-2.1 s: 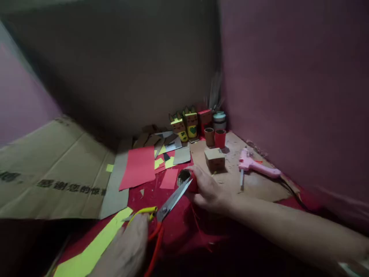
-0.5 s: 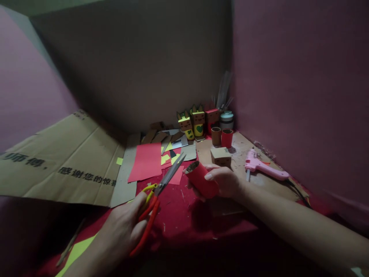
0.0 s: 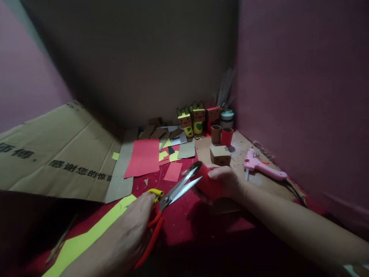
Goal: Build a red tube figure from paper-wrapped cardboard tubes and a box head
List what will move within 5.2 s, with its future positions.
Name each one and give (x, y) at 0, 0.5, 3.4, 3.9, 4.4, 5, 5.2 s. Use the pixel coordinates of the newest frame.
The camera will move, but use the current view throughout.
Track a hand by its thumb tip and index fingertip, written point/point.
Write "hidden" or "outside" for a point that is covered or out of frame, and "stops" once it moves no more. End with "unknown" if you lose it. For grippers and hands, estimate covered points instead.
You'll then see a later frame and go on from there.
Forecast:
scissors with yellow and red handles: (163, 203) (167, 201) hidden hidden (152, 174) (140, 175) (140, 175)
red paper-wrapped tube: (206, 181) (206, 183) (201, 181) (199, 179) (199, 178) (203, 175) (204, 175)
left hand: (158, 215)/(159, 220) (160, 213)/(161, 209) unknown
right hand: (210, 176)/(193, 181) (209, 181)/(195, 185) (201, 185)/(185, 172) (205, 178)/(191, 169) (205, 166)/(190, 169) stops

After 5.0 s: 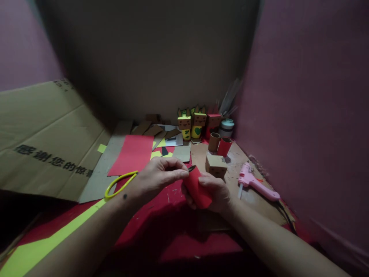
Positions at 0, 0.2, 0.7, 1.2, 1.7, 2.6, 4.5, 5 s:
red paper-wrapped tube: (197, 187) (198, 185) (198, 180) (185, 163) (187, 165) (194, 160) (186, 185) (196, 175)
left hand: (190, 172)/(189, 176) (191, 172)/(186, 175) (180, 163)/(181, 165) (174, 161)/(173, 164) (177, 163)/(175, 165) (176, 161)/(166, 169) (186, 172)/(187, 174) (182, 167)/(174, 174)
right hand: (200, 179)/(185, 179) (200, 180)/(185, 178) (197, 165)/(184, 174) (199, 160)/(179, 171) (193, 164)/(189, 183) (194, 172)/(194, 176) (175, 199)/(180, 165) (186, 180)/(190, 168)

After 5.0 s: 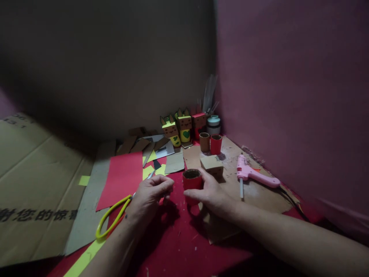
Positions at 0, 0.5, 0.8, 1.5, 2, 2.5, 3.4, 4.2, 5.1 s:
red paper-wrapped tube: (192, 186) (198, 157) (205, 149) (208, 149) stops
bare brown cardboard tube: (205, 142) (205, 142) (205, 142) (205, 142) (204, 143) (168, 172) (167, 185) (171, 174) (171, 179)
large red paper sheet: (122, 178) (122, 178) (122, 178) (122, 178) (122, 178) (123, 171) (126, 158) (149, 171) (159, 173)
left hand: (176, 180)/(169, 189) (175, 180)/(168, 185) (186, 197)/(183, 200) (187, 204)/(184, 206) (108, 172)/(104, 177) unknown
right hand: (183, 193)/(185, 178) (192, 161)/(197, 141) (197, 146)/(202, 136) (204, 142)/(206, 138) (201, 138)/(202, 139) (174, 167)/(180, 168) (176, 183)/(180, 180) (181, 175)/(183, 172) (178, 174)/(181, 176)

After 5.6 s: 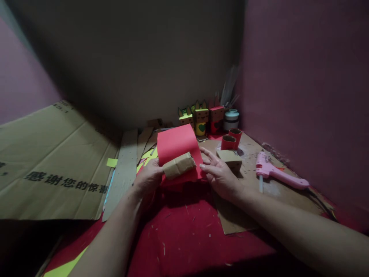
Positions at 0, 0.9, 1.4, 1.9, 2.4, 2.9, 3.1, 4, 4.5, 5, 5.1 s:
bare brown cardboard tube: (179, 166) (188, 172) (188, 177) (190, 174) (188, 179) (189, 179) (188, 184) (186, 173) (189, 177) stops
large red paper sheet: (179, 151) (188, 156) (187, 164) (186, 163) (186, 165) (187, 169) (189, 171) (189, 181) (187, 167) stops
left hand: (184, 168)/(186, 156) (180, 169)/(176, 147) (178, 185)/(179, 189) (180, 185)/(181, 185) (174, 191)/(175, 192) (175, 179)/(183, 170) (184, 173)/(191, 168) (181, 184)/(182, 179) (183, 190)/(187, 190) (191, 199)/(186, 189) (190, 197)/(187, 188)
right hand: (199, 166)/(197, 148) (199, 175)/(193, 159) (198, 179)/(190, 168) (195, 178)/(187, 170) (196, 181)/(187, 171) (194, 181)/(189, 170) (194, 184)/(188, 172) (197, 169)/(196, 165) (203, 170)/(208, 169) (196, 179)/(189, 167) (197, 180)/(189, 167)

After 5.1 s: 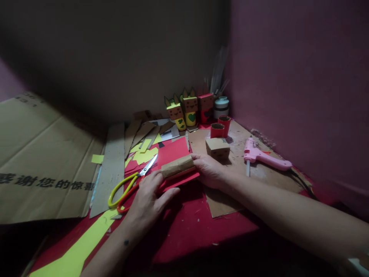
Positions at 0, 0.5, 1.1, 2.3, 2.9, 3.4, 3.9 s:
bare brown cardboard tube: (177, 167) (177, 170) (179, 175) (178, 178) (178, 179) (179, 177) (183, 173)
large red paper sheet: (175, 156) (175, 157) (175, 153) (170, 154) (168, 153) (162, 154) (170, 157)
left hand: (178, 187)/(175, 179) (169, 186)/(174, 179) (173, 187)/(177, 182) (174, 192)/(176, 192) (175, 191)/(174, 194) (175, 190)/(177, 189) (153, 182)/(147, 169)
right hand: (184, 170)/(176, 158) (186, 173)/(176, 160) (188, 175)/(174, 158) (186, 180)/(172, 167) (187, 179)/(173, 167) (180, 179)/(171, 168) (177, 169)/(172, 156)

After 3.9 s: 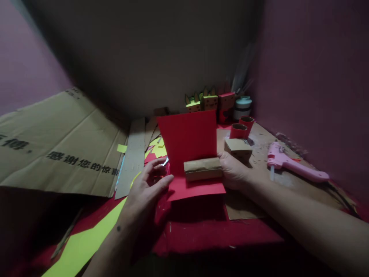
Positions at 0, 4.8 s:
scissors with yellow and red handles: (157, 169) (185, 190)
left hand: (173, 174)/(167, 162) (182, 194)/(188, 211)

